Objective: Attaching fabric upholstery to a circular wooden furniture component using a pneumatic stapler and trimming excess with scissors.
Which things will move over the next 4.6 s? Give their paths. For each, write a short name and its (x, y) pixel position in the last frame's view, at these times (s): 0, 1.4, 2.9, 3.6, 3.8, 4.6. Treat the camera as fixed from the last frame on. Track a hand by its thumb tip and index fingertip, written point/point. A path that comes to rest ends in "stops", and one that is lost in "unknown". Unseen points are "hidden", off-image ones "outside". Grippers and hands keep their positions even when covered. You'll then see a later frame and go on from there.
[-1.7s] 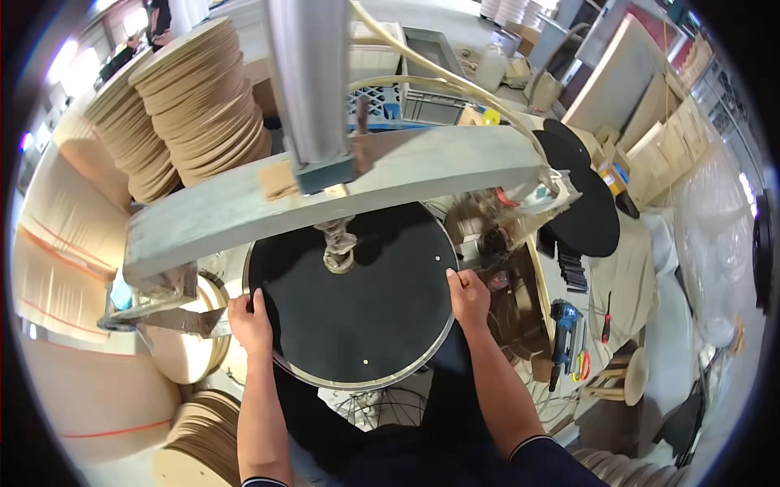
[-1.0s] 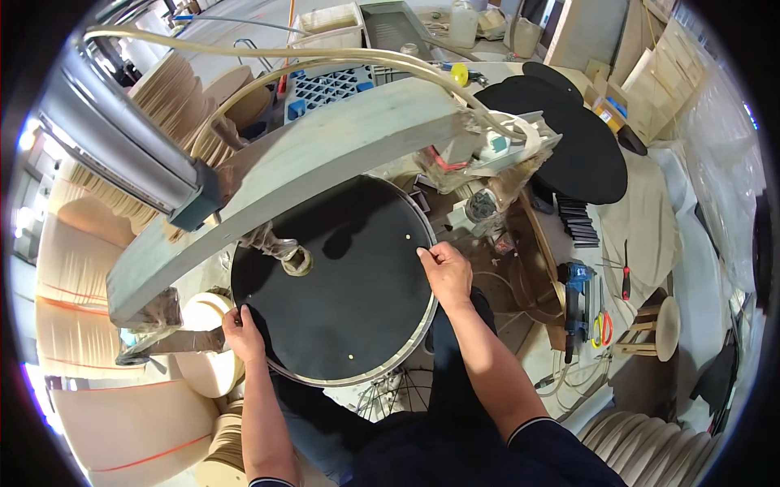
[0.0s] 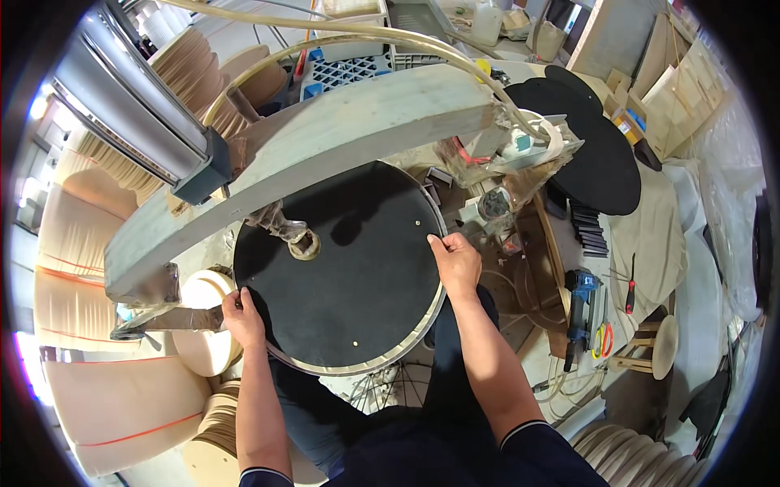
right hand: (431, 236)/(441, 249) (431, 250)/(441, 258) (431, 254)/(443, 260) (437, 244)/(449, 246) (439, 242)/(451, 246) (445, 239)/(456, 242)

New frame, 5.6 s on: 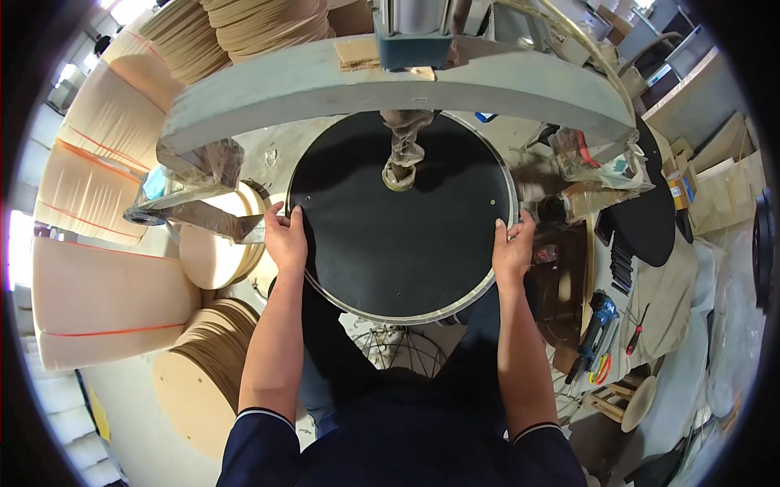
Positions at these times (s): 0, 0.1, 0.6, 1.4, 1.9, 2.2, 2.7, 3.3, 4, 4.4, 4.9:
round wooden panel with black fabric: (400, 215) (399, 215) (399, 212) (399, 213) (400, 212) (403, 211) (417, 210) (409, 213) (403, 215) stops
blue pneumatic stapler: (598, 324) (598, 324) (598, 324) (598, 324) (598, 324) (598, 324) (598, 324) (596, 322) (602, 330) (527, 337) (468, 326)
left hand: (297, 208)/(281, 205) (297, 208)/(280, 206) (298, 207)/(281, 204) (298, 209)/(281, 207) (297, 209)/(280, 206) (319, 227)/(306, 205) (406, 319)/(409, 288) (413, 322)/(420, 300) (417, 314)/(422, 288) (414, 313)/(423, 304) (417, 319)/(427, 304)
right hand: (498, 222)/(523, 210) (498, 222)/(523, 210) (499, 220)/(525, 207) (500, 219)/(525, 208) (500, 218)/(525, 206) (499, 218)/(524, 206) (510, 219)/(528, 209) (581, 327)/(607, 324) (595, 332)/(595, 332) (514, 353)/(522, 355) (456, 348)/(464, 338)

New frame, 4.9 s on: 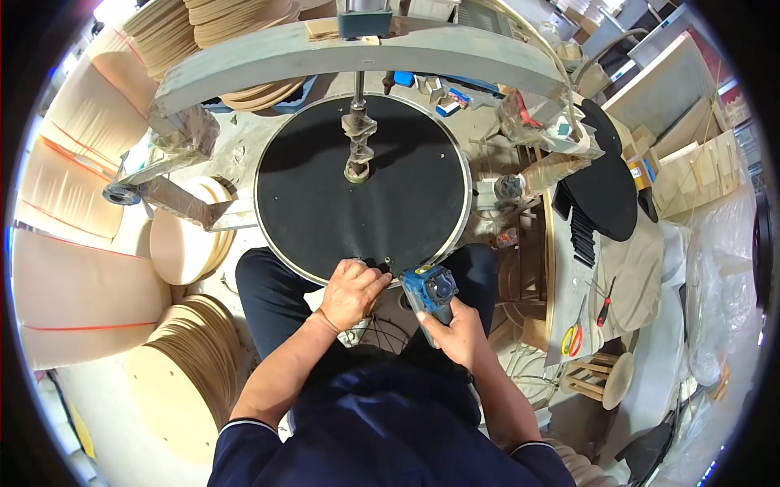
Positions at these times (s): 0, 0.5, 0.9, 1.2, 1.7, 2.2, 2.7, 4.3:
blue pneumatic stapler: (430, 296) (429, 295) (465, 295) (501, 302) (499, 309) (482, 307) (472, 311) (417, 293)
left hand: (380, 292)/(389, 276) (387, 294)/(396, 282) (403, 288)/(408, 275) (444, 260)/(440, 238) (297, 230)/(305, 213) (327, 277)/(327, 264) (362, 279)/(362, 266) (372, 289)/(376, 274)
right hand: (419, 317)/(427, 309) (418, 312)/(427, 306) (448, 307)/(457, 314) (486, 309)/(490, 318) (484, 318)/(485, 320) (467, 323)/(475, 324) (457, 328)/(463, 326) (406, 313)/(414, 311)

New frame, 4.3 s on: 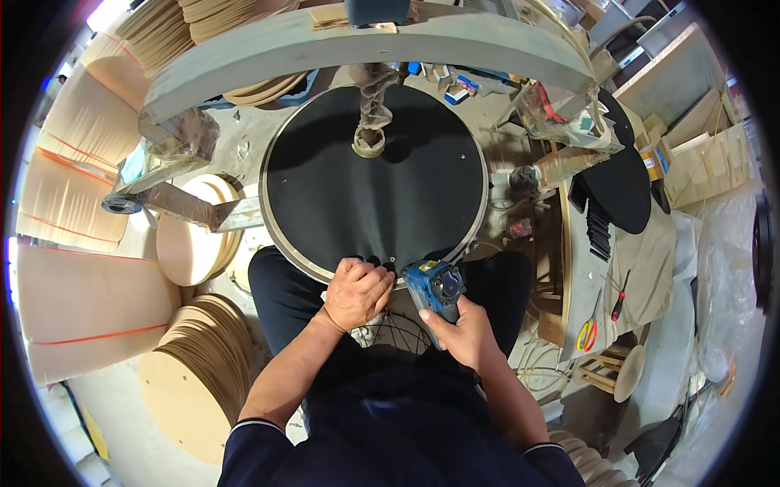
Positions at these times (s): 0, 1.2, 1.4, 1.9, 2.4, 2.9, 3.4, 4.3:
blue pneumatic stapler: (435, 292) (473, 304) (467, 310) (469, 316) (464, 315) (465, 315) (455, 313) (458, 314)
left hand: (388, 289)/(391, 274) (371, 279)/(368, 270) (338, 245)/(335, 237) (408, 278)/(409, 250) (387, 278)/(395, 267) (389, 282)/(396, 274) (386, 291)/(398, 275) (395, 280)/(401, 272)
right hand: (424, 313)/(432, 310) (460, 318)/(466, 323) (453, 329)/(460, 332) (457, 336)/(463, 339) (450, 338)/(458, 339) (451, 336)/(459, 336) (445, 336)/(452, 336) (446, 338)/(451, 323)

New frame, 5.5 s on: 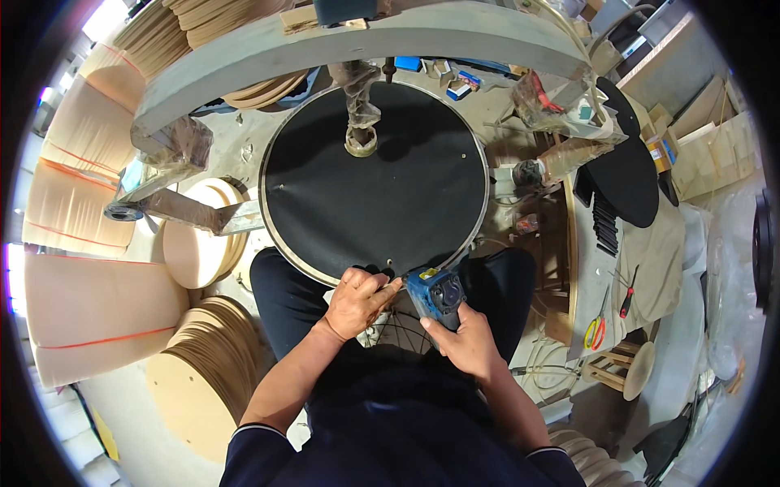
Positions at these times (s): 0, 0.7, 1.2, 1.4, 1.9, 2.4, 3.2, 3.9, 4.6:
blue pneumatic stapler: (435, 298) (438, 294) (489, 301) (495, 304) (481, 311) (466, 314) (467, 313) (455, 306) (440, 289)
left hand: (389, 298)/(401, 282) (400, 302)/(410, 288) (444, 281)/(452, 264) (452, 260)/(457, 245) (315, 244)/(315, 232) (321, 266)/(328, 249) (393, 277)/(399, 262) (393, 287)/(404, 267) (403, 295)/(411, 279)
right hand: (424, 322)/(436, 312) (430, 315)/(439, 315) (476, 317)/(481, 319) (480, 321)/(484, 323) (469, 328)/(474, 329) (455, 333)/(462, 335) (452, 334)/(462, 338) (445, 331)/(453, 334) (429, 312)/(437, 311)

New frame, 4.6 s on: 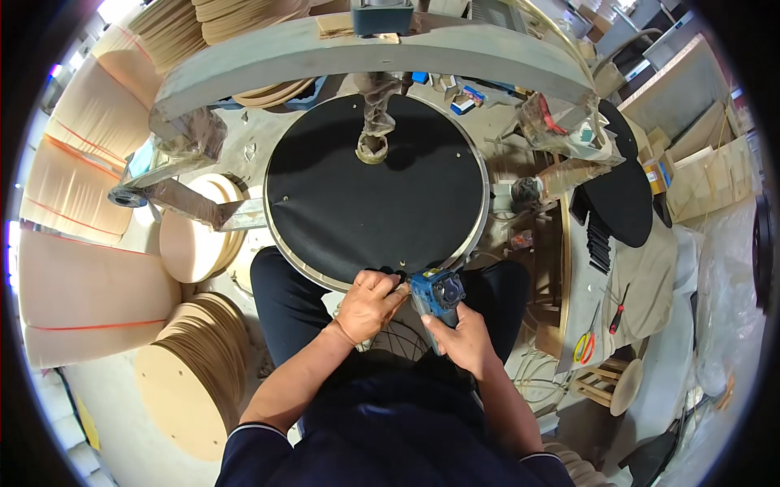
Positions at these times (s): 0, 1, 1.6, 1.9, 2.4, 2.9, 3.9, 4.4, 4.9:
blue pneumatic stapler: (436, 297) (462, 314) (453, 317) (457, 315) (475, 290) (459, 290) (445, 296) (443, 301) (460, 299)
left hand: (400, 302)/(409, 286) (359, 288)/(367, 267) (354, 288)/(359, 278) (355, 293)/(362, 281) (353, 304)/(363, 283) (361, 307)/(373, 284) (388, 310)/(399, 282) (398, 317)/(408, 291) (370, 306)/(380, 285)
right hand: (425, 318)/(433, 319) (450, 334)/(455, 336) (443, 339)/(449, 339) (443, 337)/(453, 341) (460, 308)/(465, 314) (449, 305)/(457, 307) (434, 316)/(447, 315) (433, 319)/(449, 319) (447, 314)/(455, 320)

